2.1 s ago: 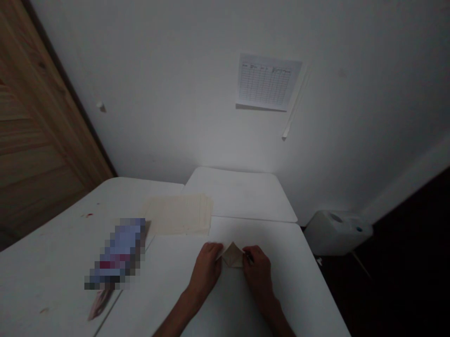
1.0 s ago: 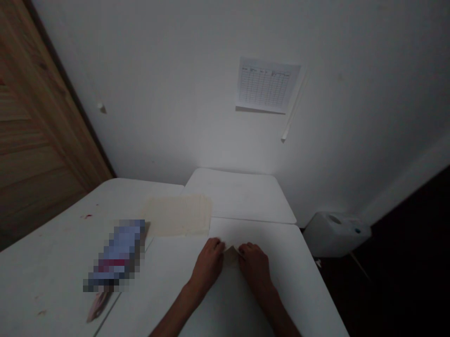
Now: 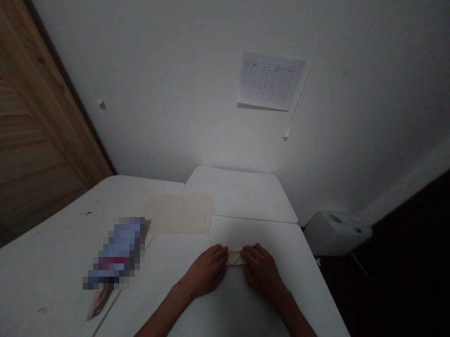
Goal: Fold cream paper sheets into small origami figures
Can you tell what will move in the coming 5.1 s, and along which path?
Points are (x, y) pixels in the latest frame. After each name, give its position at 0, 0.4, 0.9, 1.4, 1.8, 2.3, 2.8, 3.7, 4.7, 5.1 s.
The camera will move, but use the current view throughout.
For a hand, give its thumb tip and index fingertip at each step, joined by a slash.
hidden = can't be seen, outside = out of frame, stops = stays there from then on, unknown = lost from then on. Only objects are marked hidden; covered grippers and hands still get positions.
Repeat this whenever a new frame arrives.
left hand: (224, 268)/(232, 257) (227, 262)/(230, 264) (230, 255)/(233, 254) (233, 255)/(235, 259) (228, 256)/(229, 261) (224, 251)/(226, 258) (221, 260)/(233, 259) (226, 264)/(236, 252) (225, 261)/(232, 253) (214, 265)/(219, 254)
right hand: (248, 265)/(239, 255) (241, 254)/(238, 254) (239, 254)/(239, 251) (236, 255)/(235, 258) (238, 257)/(236, 259) (239, 251)/(237, 253) (240, 252)/(237, 254) (255, 267)/(249, 260) (245, 255)/(241, 252) (240, 254)/(238, 257)

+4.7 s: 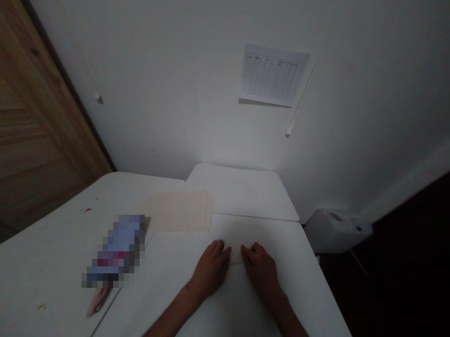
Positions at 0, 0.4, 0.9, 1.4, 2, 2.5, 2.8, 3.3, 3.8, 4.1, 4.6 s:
cream paper origami boat: (236, 256) (228, 256) (219, 258) (221, 256) (234, 255) (234, 257) (234, 256) (238, 245) (233, 255) (233, 259) (233, 266)
left hand: (226, 259)/(232, 250) (214, 262)/(219, 251) (206, 273)/(213, 263) (211, 272)/(224, 258) (219, 270)/(224, 260) (219, 266)/(232, 259) (221, 270)/(231, 261) (228, 255)/(228, 260) (228, 252)/(231, 244) (230, 248)/(232, 251) (232, 258)/(232, 263)
right hand: (245, 252)/(241, 249) (240, 251)/(238, 254) (225, 256)/(221, 256) (229, 257)/(222, 251) (252, 256)/(246, 248) (249, 265)/(235, 255) (251, 268)/(239, 254) (255, 252)/(259, 240) (241, 246)/(238, 245) (238, 250)/(236, 246) (238, 254)/(234, 255)

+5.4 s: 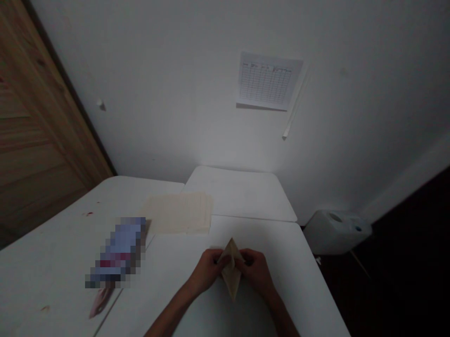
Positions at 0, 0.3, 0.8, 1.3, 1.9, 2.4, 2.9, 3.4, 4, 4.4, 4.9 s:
cream paper origami boat: (232, 268) (233, 270) (233, 270) (233, 270) (233, 271) (225, 255) (226, 250) (228, 250) stops
left hand: (233, 256)/(234, 265) (233, 257)/(234, 268) (229, 248)/(232, 237) (225, 252)/(233, 245) (224, 251)/(232, 247) (213, 241)/(218, 234) (211, 242)/(215, 233) (213, 245)/(217, 236) (214, 245)/(214, 251) (213, 247)/(213, 255) (215, 247)/(215, 256)
right hand: (233, 257)/(232, 256) (234, 259)/(232, 263) (237, 262)/(237, 268) (236, 260)/(234, 267) (237, 262)/(235, 268) (237, 256)/(236, 252) (234, 265)/(235, 257) (237, 259)/(237, 253) (247, 251)/(243, 260) (247, 250)/(248, 265) (244, 251)/(242, 256)

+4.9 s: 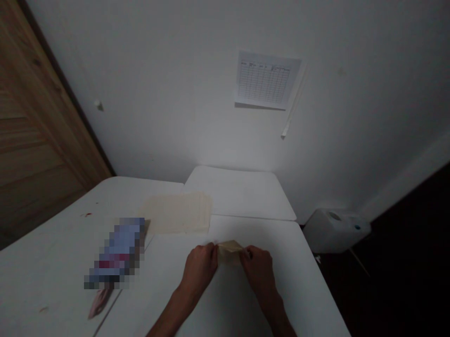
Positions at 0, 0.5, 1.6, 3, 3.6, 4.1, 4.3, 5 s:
cream paper origami boat: (230, 252) (229, 255) (231, 255) (227, 262) (231, 260) (227, 248) (227, 246) (266, 223)
left hand: (215, 248)/(214, 256) (211, 249)/(212, 257) (220, 254)/(221, 243) (227, 251)/(228, 261) (225, 251)/(222, 266) (223, 243)/(221, 260) (222, 242)/(220, 257) (195, 230)/(195, 226)
right hand: (244, 250)/(241, 256) (244, 251)/(244, 262) (247, 248)/(242, 252) (236, 253)/(232, 257) (242, 249)/(240, 257) (232, 272)/(233, 259) (232, 276)/(229, 273) (271, 238)/(269, 237)

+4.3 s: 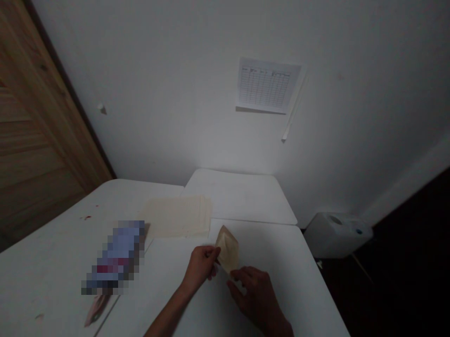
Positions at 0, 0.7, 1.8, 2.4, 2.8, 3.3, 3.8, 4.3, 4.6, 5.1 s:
cream paper origami boat: (227, 251) (267, 227) (280, 227) (276, 231) stops
cream paper sheet: (178, 217) (178, 217) (177, 215) (177, 216) (175, 214) (202, 236) (214, 251) (227, 258) (229, 262) (223, 268)
left hand: (222, 247)/(220, 262) (195, 234)/(195, 230) (191, 230)/(189, 224) (190, 228)/(188, 225) (187, 227)/(189, 226) (215, 261)/(220, 258) (230, 284)/(233, 283) (195, 242)/(192, 241) (197, 245)/(194, 252) (204, 246)/(200, 261)
right hand: (232, 282)/(229, 279) (271, 242)/(269, 242) (284, 244)/(283, 242) (284, 248)/(282, 244) (285, 249)/(285, 244) (247, 246)/(243, 251) (247, 250)/(246, 255) (263, 254)/(262, 255) (265, 255)/(263, 257) (247, 271)/(240, 261)

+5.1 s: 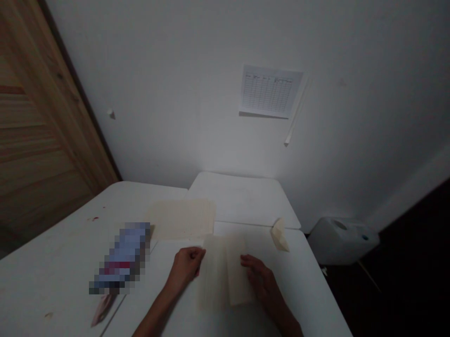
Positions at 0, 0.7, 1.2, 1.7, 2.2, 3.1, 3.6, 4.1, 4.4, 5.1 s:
cream paper sheet: (226, 271) (224, 272) (237, 278) (242, 290) (243, 292) (244, 294) (244, 294) (243, 294) (236, 295) (235, 294)
left hand: (207, 249)/(203, 264) (219, 255)/(218, 254) (230, 264)/(230, 267) (227, 251)/(224, 258) (227, 253)/(226, 262) (226, 254)/(225, 264) (226, 255)/(225, 264) (226, 255)/(225, 265) (223, 255)/(222, 264) (219, 253)/(217, 263)
right hand: (250, 274)/(243, 265) (228, 294)/(226, 269) (246, 253)/(247, 242) (244, 260)/(246, 251) (245, 257)/(245, 252) (245, 258)/(245, 253) (245, 259)/(246, 253) (246, 253)/(246, 252) (250, 252)/(248, 255) (249, 248)/(248, 253)

